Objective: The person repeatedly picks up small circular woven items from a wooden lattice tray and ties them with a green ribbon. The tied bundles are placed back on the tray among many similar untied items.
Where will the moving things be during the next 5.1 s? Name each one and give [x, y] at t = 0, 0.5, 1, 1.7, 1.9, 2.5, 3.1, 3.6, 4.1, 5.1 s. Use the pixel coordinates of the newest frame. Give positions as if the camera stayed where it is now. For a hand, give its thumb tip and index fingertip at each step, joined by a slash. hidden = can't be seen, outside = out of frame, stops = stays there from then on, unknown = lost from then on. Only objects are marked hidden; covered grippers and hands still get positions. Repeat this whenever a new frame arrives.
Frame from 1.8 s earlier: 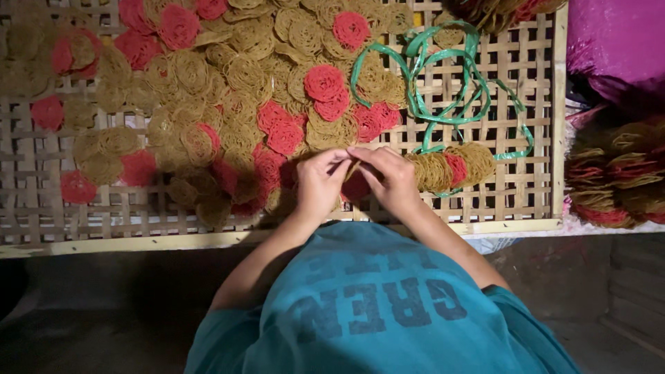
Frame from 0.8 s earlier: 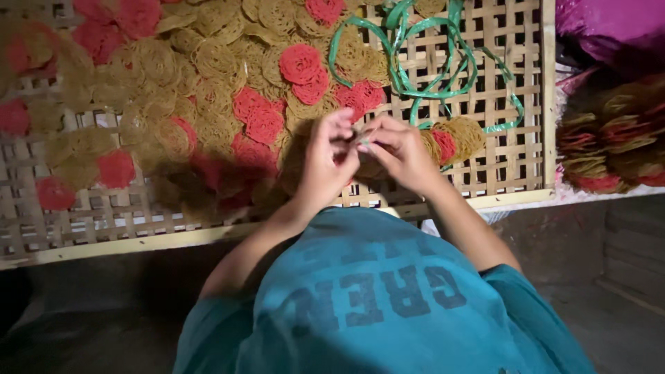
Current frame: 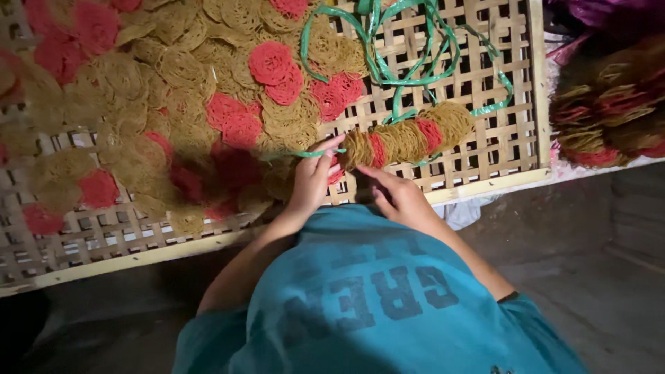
green plastic ribbon: [310, 155] [303, 153] [318, 153] [334, 136] [331, 131] [315, 126] [320, 128] [477, 120] [337, 140] [365, 108]
tan woven disc: hidden hidden hidden [184, 69] [210, 68] [306, 115] [314, 119] [322, 129] [329, 132] [343, 151]
left hand: [329, 151]/[342, 137] [329, 152]/[343, 141] [343, 156]/[347, 147] [194, 71]/[159, 58] [208, 70]/[193, 64] [296, 129]/[287, 114] [308, 138]/[298, 121] [306, 139]/[313, 118] [316, 136]/[316, 129] [156, 78]/[121, 57]
right hand: [376, 193]/[361, 165] [383, 185]/[369, 163] [327, 158]/[320, 151] [346, 134]/[346, 133] [341, 130]/[342, 129] [325, 128]/[328, 125] [325, 132]/[330, 127] [330, 133]/[332, 128] [344, 130]/[343, 111] [369, 118]/[359, 123]

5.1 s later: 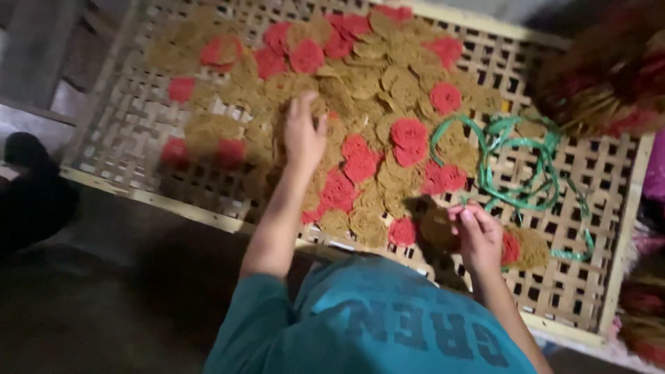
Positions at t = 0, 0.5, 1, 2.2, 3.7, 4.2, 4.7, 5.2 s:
green plastic ribbon: [464, 204] [423, 197] [419, 201] [434, 215] [393, 239] [393, 234] [395, 238] [416, 254]
tan woven disc: hidden [358, 128] [413, 186] [436, 224] [428, 222] [429, 221] [433, 223] hidden
left hand: [326, 113]/[315, 91] [340, 132]/[351, 123] [402, 192]/[413, 177] [431, 211]/[437, 205] [423, 237]/[428, 206] [421, 235]/[427, 207] [424, 237]/[431, 209] [420, 239]/[440, 217]
right hand: [465, 213]/[454, 212] [437, 206]/[437, 201] [428, 210]/[433, 207] [446, 231]/[444, 220] [435, 270]/[445, 237] [449, 271]/[455, 237] [453, 269]/[454, 232] [421, 240]/[417, 231]

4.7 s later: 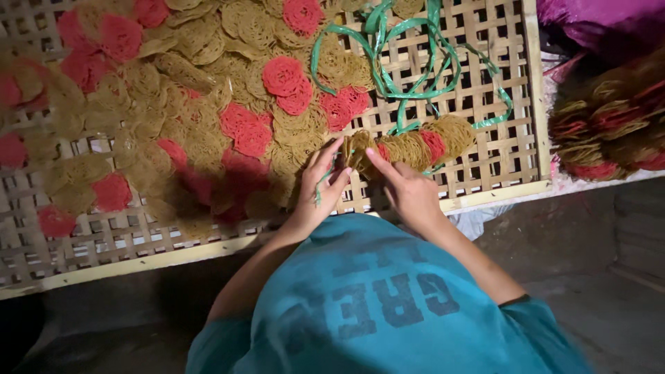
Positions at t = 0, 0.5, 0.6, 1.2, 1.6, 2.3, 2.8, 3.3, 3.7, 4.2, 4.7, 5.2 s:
green plastic ribbon: [320, 186] [347, 191] [352, 148] [342, 122] [324, 131] [341, 146] [365, 132] [324, 123] [325, 128] [318, 131] [485, 127] [486, 128]
red woven disc: [282, 76] [282, 76] [282, 76] [297, 97] [319, 122] [347, 151] [339, 161] stops
red woven disc: [295, 99] [295, 99] [295, 99] [295, 99] [295, 99] [295, 99] [291, 92] [298, 115] [297, 123] [309, 125] [320, 135] [323, 143]
left hand: [348, 170]/[342, 138] [347, 173]/[354, 142] [334, 162]/[341, 134] [280, 94]/[286, 83] [306, 124]/[310, 108] [332, 144]/[335, 137] [305, 105]/[272, 77] [298, 123]/[285, 100] [296, 124]/[281, 118] [315, 138]/[298, 112] [329, 148]/[318, 117] [316, 142]/[318, 130]
right hand: [390, 186]/[372, 152] [344, 177]/[333, 171] [351, 159]/[344, 156] [352, 124]/[352, 121] [335, 136]/[341, 132] [362, 144]/[353, 135] [366, 139]/[358, 140] [342, 130]/[341, 125] [339, 133]/[338, 128] [333, 140]/[333, 133] [332, 140]/[333, 133] [333, 142]/[338, 128]

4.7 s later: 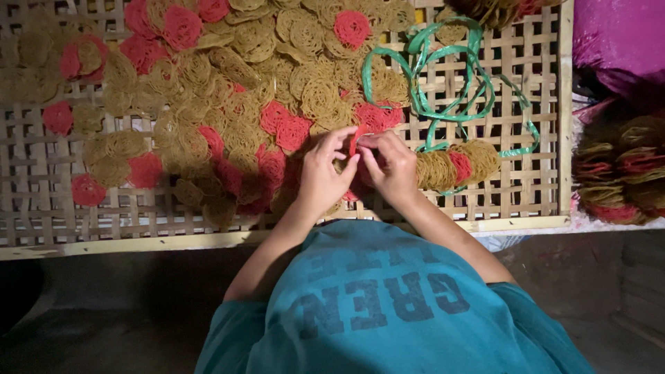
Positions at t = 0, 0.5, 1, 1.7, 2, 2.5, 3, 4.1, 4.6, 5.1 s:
green plastic ribbon: [514, 152] [515, 153] [517, 153] [513, 150] [512, 149] [359, 149] [362, 151] [321, 165] [323, 164] [335, 161]
strung stack of tan and red discs: [449, 167] [449, 167] [449, 167] [449, 167] [449, 167] [449, 167] [449, 167] [427, 160] [425, 160] [431, 154]
red woven disc: [354, 140] [356, 148] [359, 139] [357, 143] [356, 148] [360, 160] [370, 171] [356, 164] [357, 165] [363, 157]
left hand: [358, 154]/[353, 124] [346, 147]/[350, 136] [355, 155]/[350, 138] [346, 144]/[352, 136] [348, 143]/[347, 138] [349, 143]/[350, 139] [358, 155]/[356, 136] [341, 162]/[352, 155] [342, 161]/[354, 154] [354, 162]/[358, 152]
right hand: [362, 148]/[365, 141] [362, 150]/[370, 136] [361, 162]/[358, 146] [371, 147]/[364, 142] [365, 154]/[361, 146] [373, 155]/[371, 147] [367, 157]/[365, 150] [394, 206]/[386, 169] [399, 206]/[385, 170] [373, 176]/[368, 148]

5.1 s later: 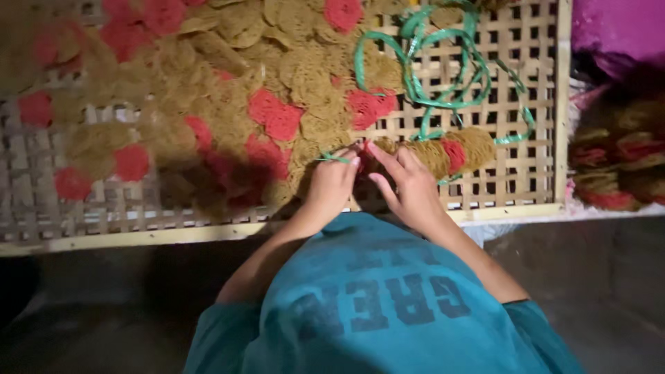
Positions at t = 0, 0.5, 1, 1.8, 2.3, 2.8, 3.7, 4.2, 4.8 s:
green plastic ribbon: [336, 158] [395, 137] [371, 134] [349, 137] [354, 137] [513, 149] [505, 146] [359, 150] [355, 150]
tan woven disc: hidden hidden [332, 101] [340, 123] [353, 126] [357, 134] [373, 155] [354, 137] [356, 140]
left hand: [355, 160]/[359, 149] [348, 141]/[352, 128] [323, 92]/[313, 75] [325, 125]/[328, 104] [338, 149]/[344, 118] [346, 147]/[350, 135] [354, 152]/[355, 146] [343, 151]/[340, 137] [350, 155]/[345, 139]
right hand: [375, 176]/[371, 147] [391, 145]/[388, 146] [382, 141]/[381, 140] [359, 142]/[363, 137] [357, 145]/[361, 140] [362, 144]/[366, 110] [375, 157]/[386, 140] [369, 155]/[369, 148] [365, 150]/[365, 145]

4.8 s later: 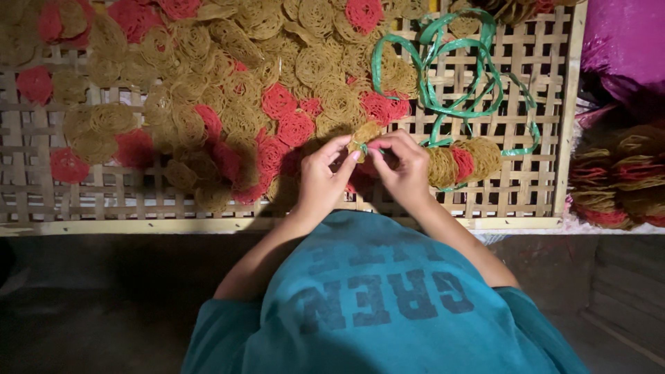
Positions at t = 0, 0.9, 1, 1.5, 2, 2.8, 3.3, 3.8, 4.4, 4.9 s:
green plastic ribbon: [363, 149] [516, 152] [516, 151] [520, 154] [520, 155] [516, 150] [514, 148] [511, 147] [390, 141] [372, 142]
tan woven disc: [364, 138] [374, 145] [372, 141] [359, 142] [369, 136] [378, 154] [377, 160] stops
left hand: [357, 153]/[352, 137] [358, 157]/[368, 142] [360, 153]/[365, 141] [349, 147]/[350, 139] [361, 153]/[359, 146] [366, 162]/[366, 154] [368, 165]/[369, 158] [363, 166]/[360, 163] [362, 125]/[360, 117] [337, 102]/[344, 98]
right hand: [372, 149]/[373, 144] [377, 148]/[390, 133] [379, 146]/[383, 142] [372, 157]/[366, 143] [368, 144]/[383, 135] [376, 160]/[384, 133] [381, 162]/[390, 141] [375, 172]/[385, 150] [393, 145]/[389, 145] [387, 142]/[385, 136]

